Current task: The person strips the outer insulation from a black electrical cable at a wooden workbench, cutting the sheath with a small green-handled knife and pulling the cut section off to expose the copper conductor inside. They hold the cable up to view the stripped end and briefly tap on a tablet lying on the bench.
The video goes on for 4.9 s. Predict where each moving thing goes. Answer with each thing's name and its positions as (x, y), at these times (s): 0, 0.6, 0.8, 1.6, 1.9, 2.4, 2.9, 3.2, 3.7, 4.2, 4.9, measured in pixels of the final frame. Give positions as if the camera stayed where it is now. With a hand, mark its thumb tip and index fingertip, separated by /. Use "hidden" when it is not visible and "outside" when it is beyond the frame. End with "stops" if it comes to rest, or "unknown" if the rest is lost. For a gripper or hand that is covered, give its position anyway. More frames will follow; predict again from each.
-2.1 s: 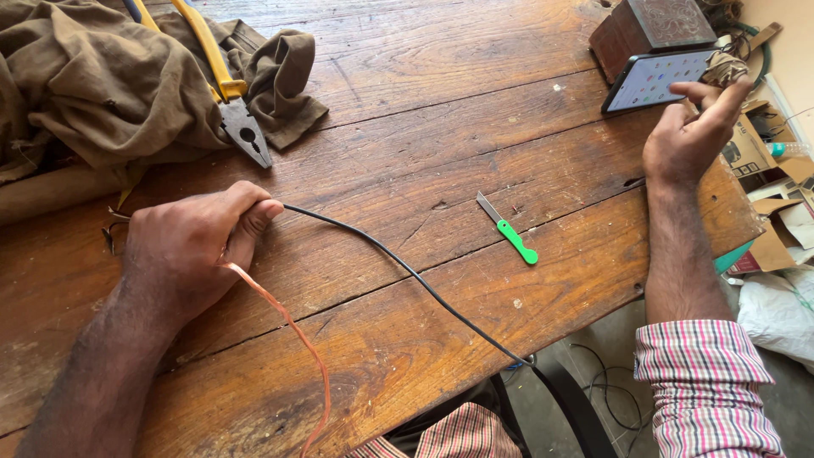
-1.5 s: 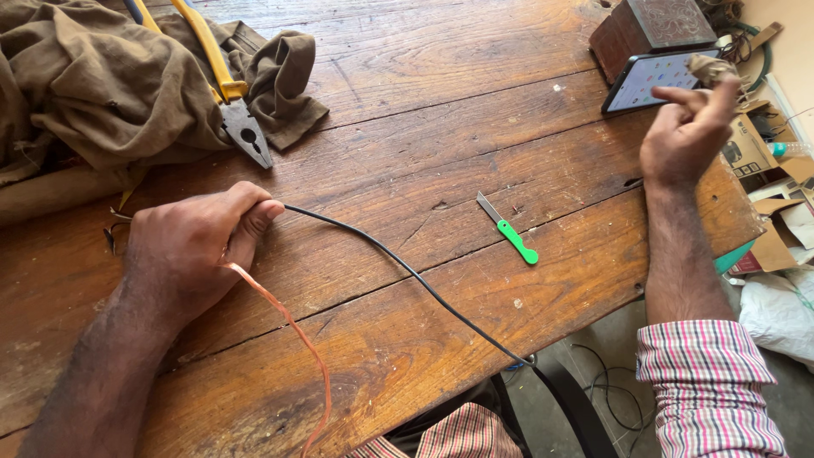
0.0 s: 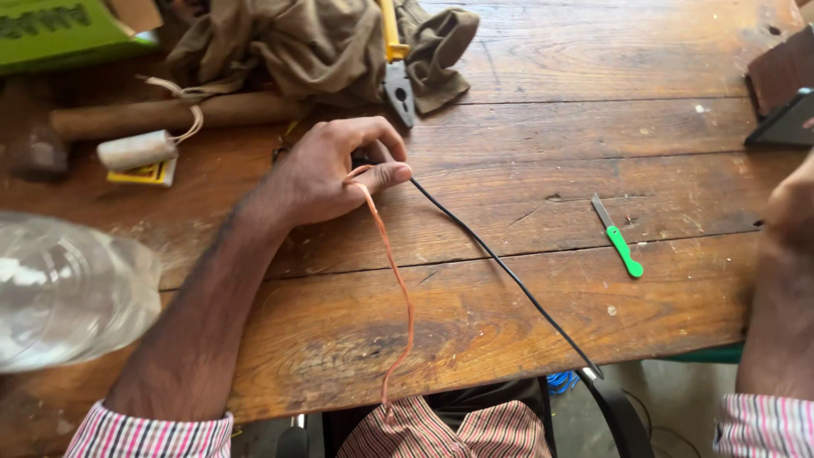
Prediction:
black electrical cable with exposed copper conductor: (464, 226) (444, 224) (448, 227) (462, 185) (461, 192) (463, 217) (475, 205) (489, 189) (434, 199) (449, 198) (456, 201)
left hand: (407, 175)/(397, 163) (389, 175)/(401, 161) (388, 172)/(406, 162) (407, 160)/(420, 151) (413, 169)/(431, 160) (409, 205)/(424, 205) (425, 197)/(416, 166) (442, 176)/(435, 158) (432, 157)/(436, 161) (427, 168)/(424, 168) (407, 183)/(417, 176)
right hand: (802, 127)/(777, 130) (615, 234)/(644, 215) (617, 256)/(650, 227) (503, 216)/(507, 185) (542, 212)/(509, 173) (518, 219)/(552, 165) (526, 232)/(544, 159) (536, 228)/(567, 148) (509, 256)/(527, 182) (499, 230)/(530, 162) (486, 231)/(510, 183)

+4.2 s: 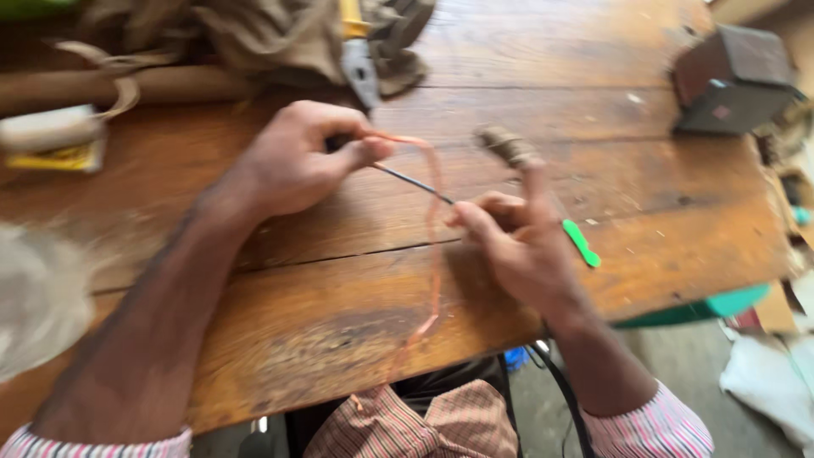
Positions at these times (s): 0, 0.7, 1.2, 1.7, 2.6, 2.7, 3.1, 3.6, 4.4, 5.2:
black electrical cable with exposed copper conductor: (413, 182) (421, 186) (415, 187) (392, 214) (451, 246) (456, 250) (418, 200) (457, 258) (414, 204) (395, 187)
left hand: (392, 151)/(387, 152) (371, 168)/(380, 161) (370, 181)/(370, 166) (317, 148)/(338, 155) (353, 213)/(377, 210) (346, 206)/(372, 204) (280, 112)/(321, 96) (337, 197)/(350, 200) (364, 202)/(373, 204) (359, 185)/(382, 164)
right hand: (463, 213)/(490, 146) (451, 215)/(472, 167) (453, 220)/(481, 159) (435, 267)/(463, 199) (626, 260)/(661, 215) (604, 282)/(656, 234) (612, 367)/(670, 299) (672, 335)/(707, 307) (434, 229)/(442, 200) (424, 197)/(431, 130)

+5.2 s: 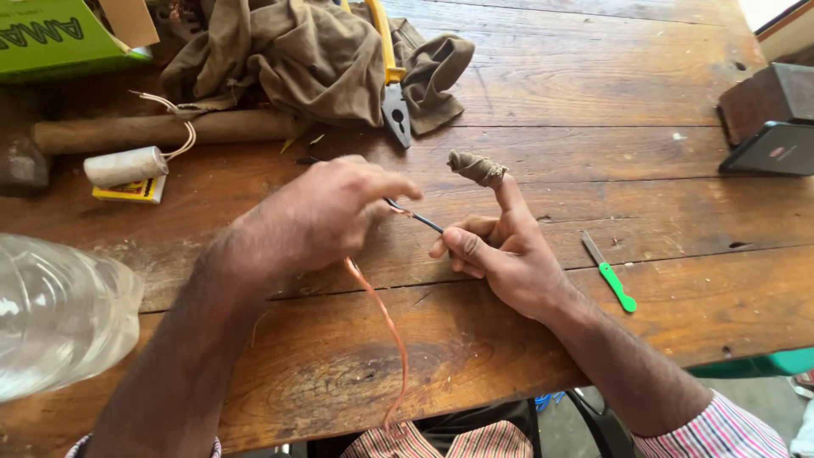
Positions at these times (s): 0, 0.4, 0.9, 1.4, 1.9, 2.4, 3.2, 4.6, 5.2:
left hand: (390, 218)/(414, 198) (399, 218)/(410, 218) (399, 226)/(411, 228) (369, 233)/(414, 224) (375, 229)/(409, 224) (382, 226)/(405, 224) (385, 227)/(404, 224) (388, 230)/(407, 224) (390, 230)/(408, 232)
right hand: (452, 232)/(462, 166) (451, 231)/(467, 169) (440, 226)/(460, 177) (438, 229)/(448, 177) (444, 229)/(455, 182) (438, 235)/(452, 190) (441, 236)/(454, 191) (450, 221)/(471, 177) (430, 242)/(445, 200)

